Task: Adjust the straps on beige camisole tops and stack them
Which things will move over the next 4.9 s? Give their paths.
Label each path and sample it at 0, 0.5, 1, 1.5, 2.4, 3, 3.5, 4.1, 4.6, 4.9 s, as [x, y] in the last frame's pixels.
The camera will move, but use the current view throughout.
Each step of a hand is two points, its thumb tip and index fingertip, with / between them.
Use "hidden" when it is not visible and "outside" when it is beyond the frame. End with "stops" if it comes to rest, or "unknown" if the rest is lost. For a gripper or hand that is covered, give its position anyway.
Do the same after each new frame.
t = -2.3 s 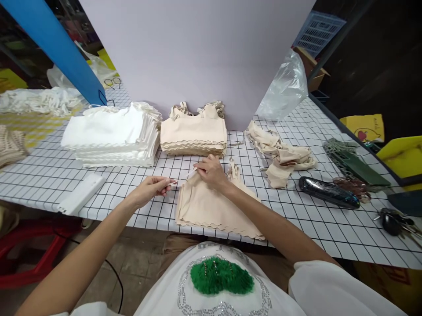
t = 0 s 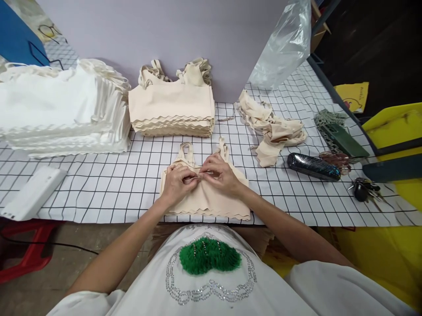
beige camisole top: [206, 193] [205, 193] [209, 190] [207, 188] [207, 189] [209, 190] [213, 192] [217, 195] [214, 194] [211, 193]
left hand: [198, 178]/[196, 180] [199, 178]/[197, 182] [199, 181]/[195, 183] [183, 166]/[183, 160] [221, 140]/[221, 144] [218, 143]/[226, 145] [225, 151]/[227, 149] [243, 171]/[238, 174] [232, 171]/[228, 171] [220, 183]/[218, 179]
right hand: [200, 173]/[199, 176] [202, 173]/[200, 179] [196, 162]/[203, 166] [217, 126]/[210, 126] [227, 163]/[222, 159] [229, 153]/[232, 157] [245, 146]/[226, 147] [239, 160]/[232, 153] [234, 167]/[232, 169] [233, 171]/[233, 175]

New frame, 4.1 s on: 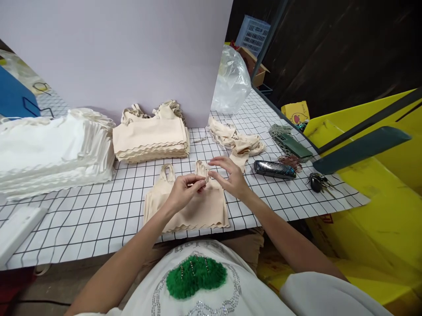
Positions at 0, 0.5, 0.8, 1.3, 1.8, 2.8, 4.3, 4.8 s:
beige camisole top: [191, 205] [192, 203] [192, 204] [192, 202] [192, 202] [188, 202] [184, 210] [185, 217]
left hand: [209, 180]/[208, 184] [203, 183]/[202, 183] [200, 197]/[198, 193] [203, 196]/[203, 198] [206, 196]/[201, 200] [185, 199]/[177, 194] [153, 195]/[154, 192] [173, 214]/[174, 195]
right hand: [205, 172]/[202, 168] [204, 179]/[204, 181] [207, 183]/[208, 187] [209, 188]/[210, 194] [206, 189]/[207, 196] [205, 177]/[202, 175] [217, 191]/[214, 190] [222, 202]/[218, 188]

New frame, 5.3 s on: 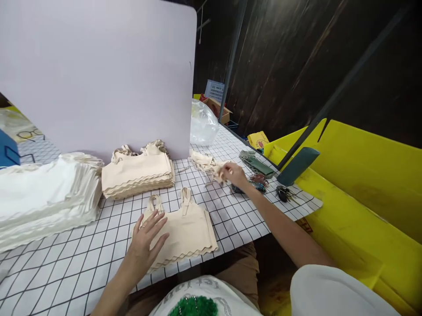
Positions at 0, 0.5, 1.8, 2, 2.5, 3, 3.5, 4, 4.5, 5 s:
beige camisole top: [222, 174] [205, 158] [172, 193] [173, 188] [166, 180] [177, 191] [177, 195] [173, 183] [176, 180] [170, 179]
left hand: [163, 232]/[169, 217] [187, 182]/[185, 170] [160, 165]/[158, 171] [161, 160]/[157, 165] [150, 160]/[146, 164] [156, 171]/[153, 179] [166, 171]/[165, 174] [146, 176]/[137, 184] [132, 169]/[124, 175] [136, 178]/[128, 175]
right hand: [220, 166]/[222, 172] [208, 117]/[210, 122] [183, 156]/[185, 159] [190, 158]/[187, 174] [174, 183]/[175, 183] [167, 176]/[172, 179] [179, 176]/[188, 177] [200, 166]/[207, 165] [203, 156]/[207, 151] [199, 167]/[202, 163]

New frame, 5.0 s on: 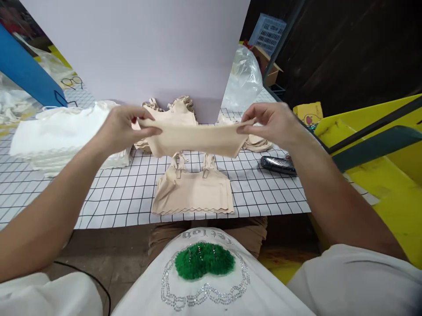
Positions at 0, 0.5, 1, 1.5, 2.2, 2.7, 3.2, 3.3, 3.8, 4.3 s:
beige camisole top: [196, 140] [201, 158] [190, 156] [192, 179] [190, 190] stops
left hand: [164, 130]/[156, 126] [174, 166]/[172, 171] [162, 153]/[158, 157] [157, 190]/[167, 191] [168, 164]/[168, 165] [176, 165]/[176, 167] [174, 167]/[174, 168] [172, 162]/[174, 159] [176, 169]/[176, 169] [175, 169]/[176, 170]
right hand: [234, 130]/[238, 125] [231, 146]/[230, 146] [219, 138]/[219, 139] [226, 182]/[221, 185] [211, 184]/[209, 184] [175, 162]/[180, 170] [180, 142]/[182, 144] [181, 146]/[178, 148] [178, 164]/[170, 162] [174, 166]/[175, 167]

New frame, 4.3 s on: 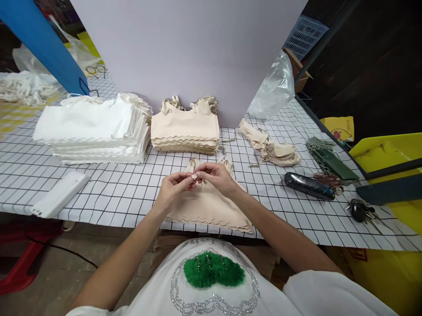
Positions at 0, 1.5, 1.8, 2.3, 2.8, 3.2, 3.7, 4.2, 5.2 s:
left hand: [195, 178]/[194, 177] [194, 189]/[192, 183] [195, 189]/[192, 188] [195, 187]/[193, 190] [194, 188]/[191, 191] [194, 188]/[191, 191] [193, 188]/[189, 191] [193, 188]/[189, 191] [206, 174]/[204, 174]
right hand: [195, 174]/[194, 174] [198, 174]/[198, 177] [199, 179]/[200, 185] [197, 181]/[199, 187] [197, 181]/[199, 187] [197, 182]/[200, 188] [193, 183]/[195, 188] [185, 154]/[187, 159] [218, 170]/[221, 172]

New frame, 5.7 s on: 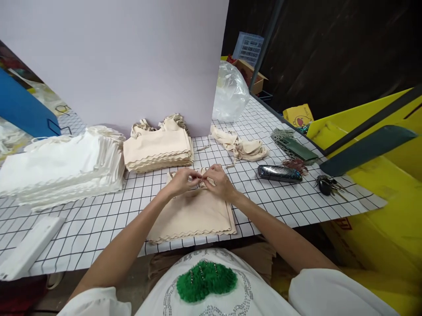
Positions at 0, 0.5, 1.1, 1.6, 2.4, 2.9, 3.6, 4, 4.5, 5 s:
left hand: [200, 180]/[203, 181] [193, 183]/[193, 187] [173, 190]/[177, 187] [187, 194]/[185, 190] [201, 201]/[198, 197] [203, 198]/[199, 204] stops
right hand: [205, 178]/[203, 181] [209, 176]/[207, 178] [209, 179]/[207, 180] [197, 191]/[191, 181] [215, 169]/[216, 169] [200, 195]/[201, 199] stops

